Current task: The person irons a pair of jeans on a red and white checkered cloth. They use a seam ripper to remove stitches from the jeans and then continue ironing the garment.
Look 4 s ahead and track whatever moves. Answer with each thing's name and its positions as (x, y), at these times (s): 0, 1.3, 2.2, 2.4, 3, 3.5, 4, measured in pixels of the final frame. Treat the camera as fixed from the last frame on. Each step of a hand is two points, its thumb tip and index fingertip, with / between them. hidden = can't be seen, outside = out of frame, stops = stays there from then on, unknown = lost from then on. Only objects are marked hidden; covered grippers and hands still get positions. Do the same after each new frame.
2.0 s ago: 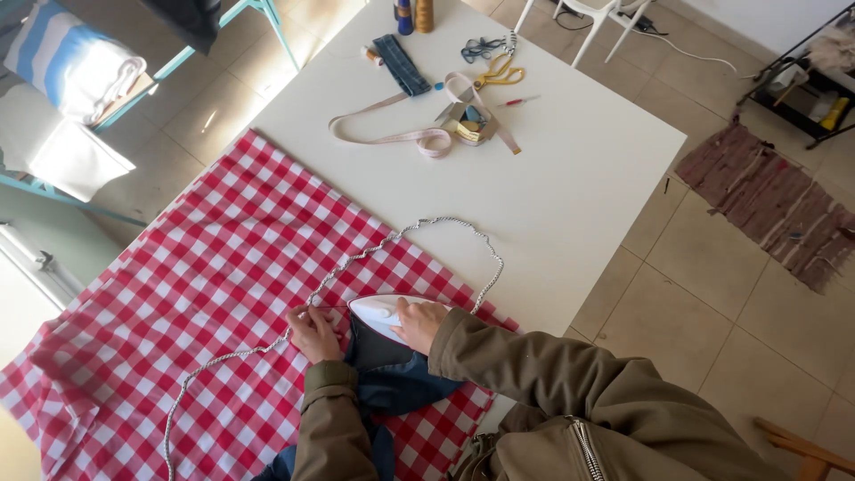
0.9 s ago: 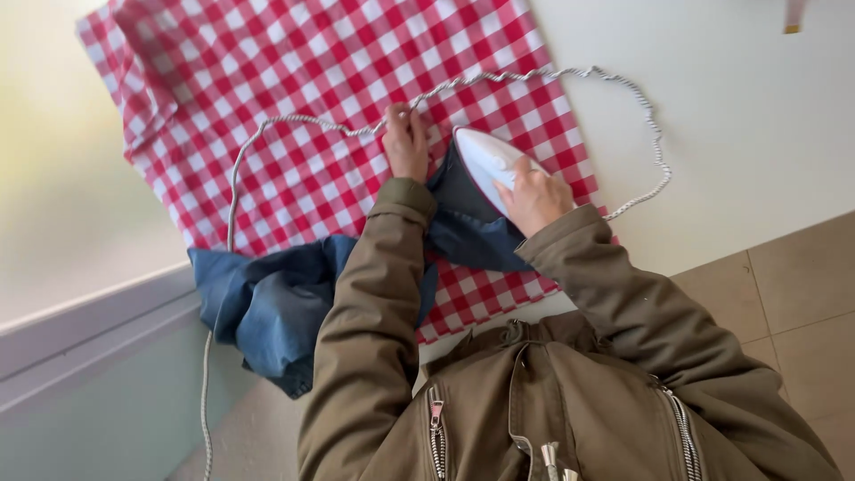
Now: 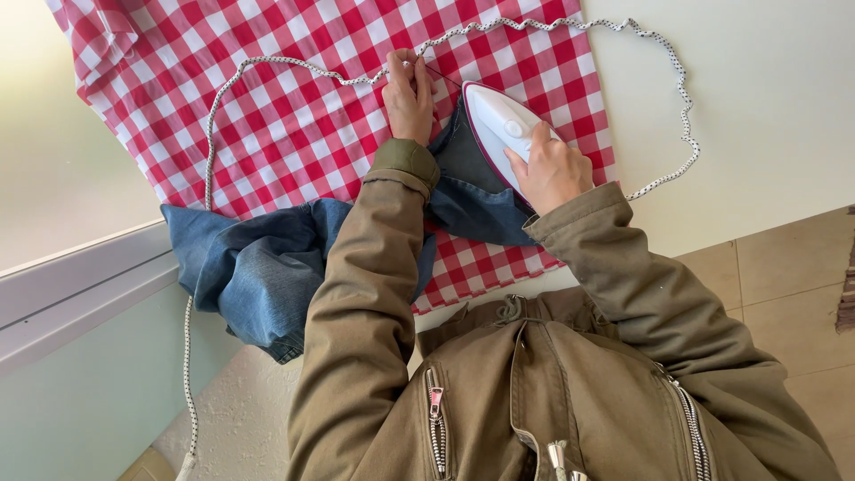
white and purple iron: (509, 134) (512, 133) (510, 132) (510, 132) (511, 132) (512, 131) (524, 142)

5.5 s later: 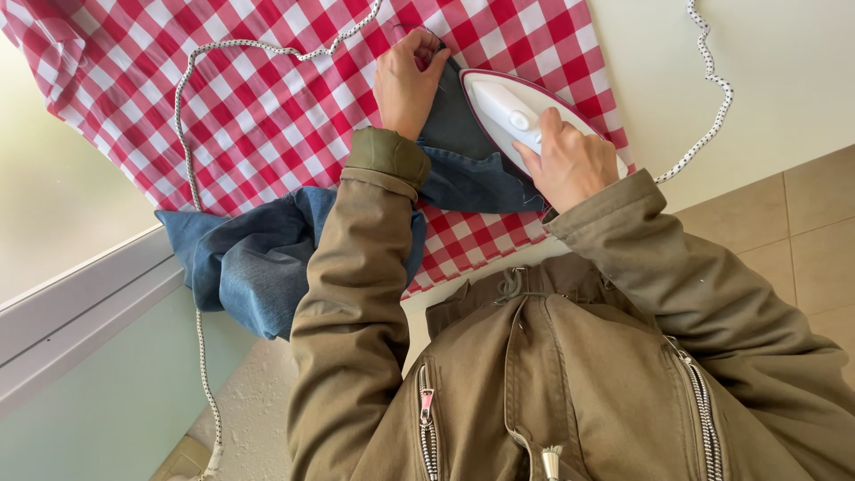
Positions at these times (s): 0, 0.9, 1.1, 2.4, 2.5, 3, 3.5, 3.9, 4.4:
white and purple iron: (525, 123) (532, 127) (544, 136) (584, 67) (620, 70) (613, 159) (596, 148) (667, 152) (660, 165)
blue jeans: (305, 238) (303, 237) (304, 238) (351, 234) (350, 240) (363, 218) (395, 202) (394, 212) (395, 212)
left hand: (447, 48)/(436, 48) (442, 49)/(433, 49) (439, 49)/(433, 49) (506, 259)/(523, 233) (511, 257)/(527, 227) (554, 234)/(557, 208) (557, 216)/(557, 182) stops
right hand: (518, 145)/(550, 126) (526, 147)/(559, 130) (542, 158)/(573, 139) (600, 69)/(614, 43) (665, 83)/(693, 46) (632, 188)/(635, 150) (612, 165)/(618, 130) (688, 174)/(692, 134) (681, 189)/(680, 154)

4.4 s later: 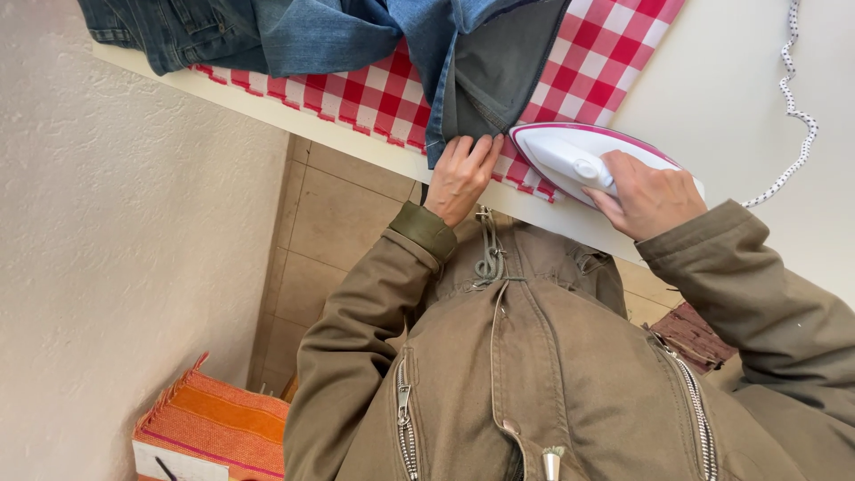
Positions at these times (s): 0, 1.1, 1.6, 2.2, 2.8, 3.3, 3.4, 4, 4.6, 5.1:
white and purple iron: (588, 164) (575, 150) (573, 150) (577, 151) (576, 148) (653, 102) (703, 42) outside outside outside
blue jeans: (325, 36) (329, 28) (329, 30) (326, 29) (325, 24) (314, 13) (310, 7) (309, 22) (323, 44) outside
left hand: (481, 161)/(496, 132) (489, 161)/(498, 137) (490, 160)/(498, 136) (489, 159)/(497, 137) (488, 157)/(496, 136) (481, 153)/(490, 136) (481, 148)/(494, 131) (490, 35)/outside (503, 97)/(468, 104) (496, 72)/(489, 65)
right hand: (588, 194)/(607, 165) (573, 176)/(598, 155) (574, 177)/(602, 156) (574, 173)/(602, 153) (575, 168)/(602, 147) (668, 127)/(707, 101) (717, 75)/(756, 54) outside outside outside

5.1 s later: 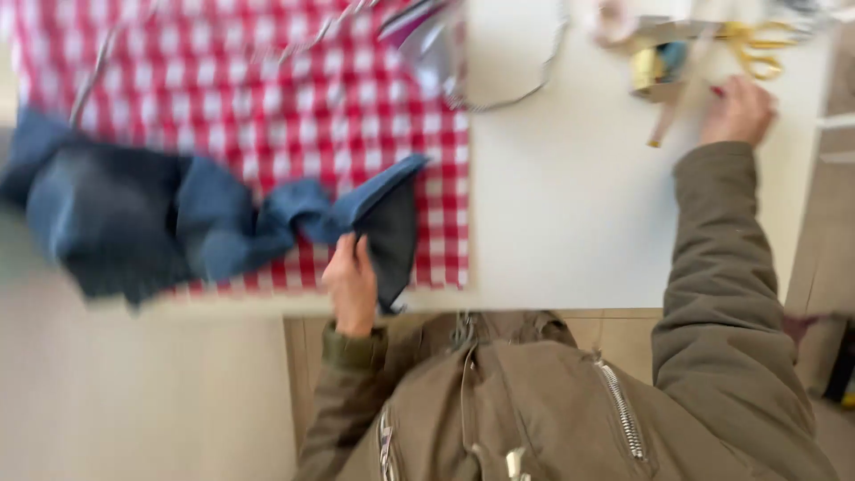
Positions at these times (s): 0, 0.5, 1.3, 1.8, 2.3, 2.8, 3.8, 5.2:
blue jeans: (220, 216) (245, 244) (307, 234) (318, 243) (295, 251) (360, 211) (325, 228) (321, 232)
red seam ripper: (719, 92) (626, 141) (425, 247) (411, 225) (440, 283) (463, 188) (420, 203) (419, 200)
left hand: (362, 241)/(356, 238) (433, 254)/(426, 254) (401, 263)/(391, 258) (409, 260)/(403, 259) (220, 277)/(226, 253) unknown
right hand: (730, 105)/(725, 90) (481, 208)/(471, 183) (436, 249)/(420, 250) (423, 248)/(416, 226) (456, 292)/(447, 283) (455, 210)/(455, 202) (424, 204)/(425, 206) (428, 206)/(431, 206)

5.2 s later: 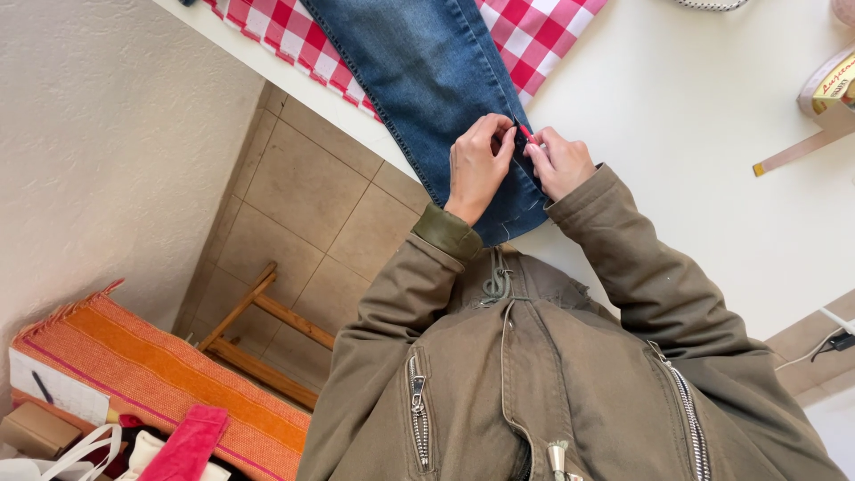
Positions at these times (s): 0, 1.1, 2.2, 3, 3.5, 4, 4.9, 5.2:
red seam ripper: (526, 134) (526, 121) (530, 114) (529, 103) (527, 52) (537, 153) (529, 148) (531, 140)
left hand: (513, 130)/(508, 128) (527, 134)/(513, 142) (527, 141)/(517, 151) (526, 145)/(519, 153) (526, 149)/(517, 150) (514, 139)/(508, 134) stops
right hand: (530, 146)/(530, 148) (535, 132)/(539, 136) (536, 126)/(536, 132) (533, 112)/(536, 115) (526, 62)/(527, 75) (542, 163)/(536, 172) (534, 158)/(529, 166) (538, 149)/(532, 161)

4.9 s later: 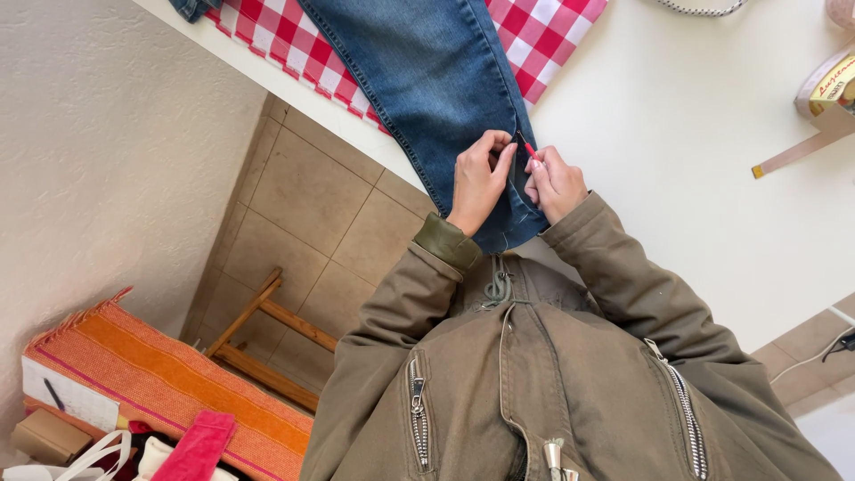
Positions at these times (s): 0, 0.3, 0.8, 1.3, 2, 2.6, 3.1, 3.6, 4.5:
red seam ripper: (530, 150) (532, 142) (530, 144) (529, 138) (528, 135) (554, 116) (539, 116) (532, 140) (519, 136)
left hand: (513, 142)/(508, 139) (517, 144)/(508, 138) (530, 159)/(513, 148) (529, 156)/(522, 158) (528, 159)/(524, 160) (515, 138)/(506, 119) (492, 129)/(491, 126) (501, 131)/(499, 123) (503, 134)/(500, 125)
right hand: (536, 160)/(531, 168) (539, 151)/(533, 163) (534, 154)/(533, 159) (534, 150)/(535, 150) (533, 144)/(536, 146) (546, 134)/(553, 123) (527, 128)/(541, 124) (536, 150)/(536, 154) (526, 140)/(521, 154)

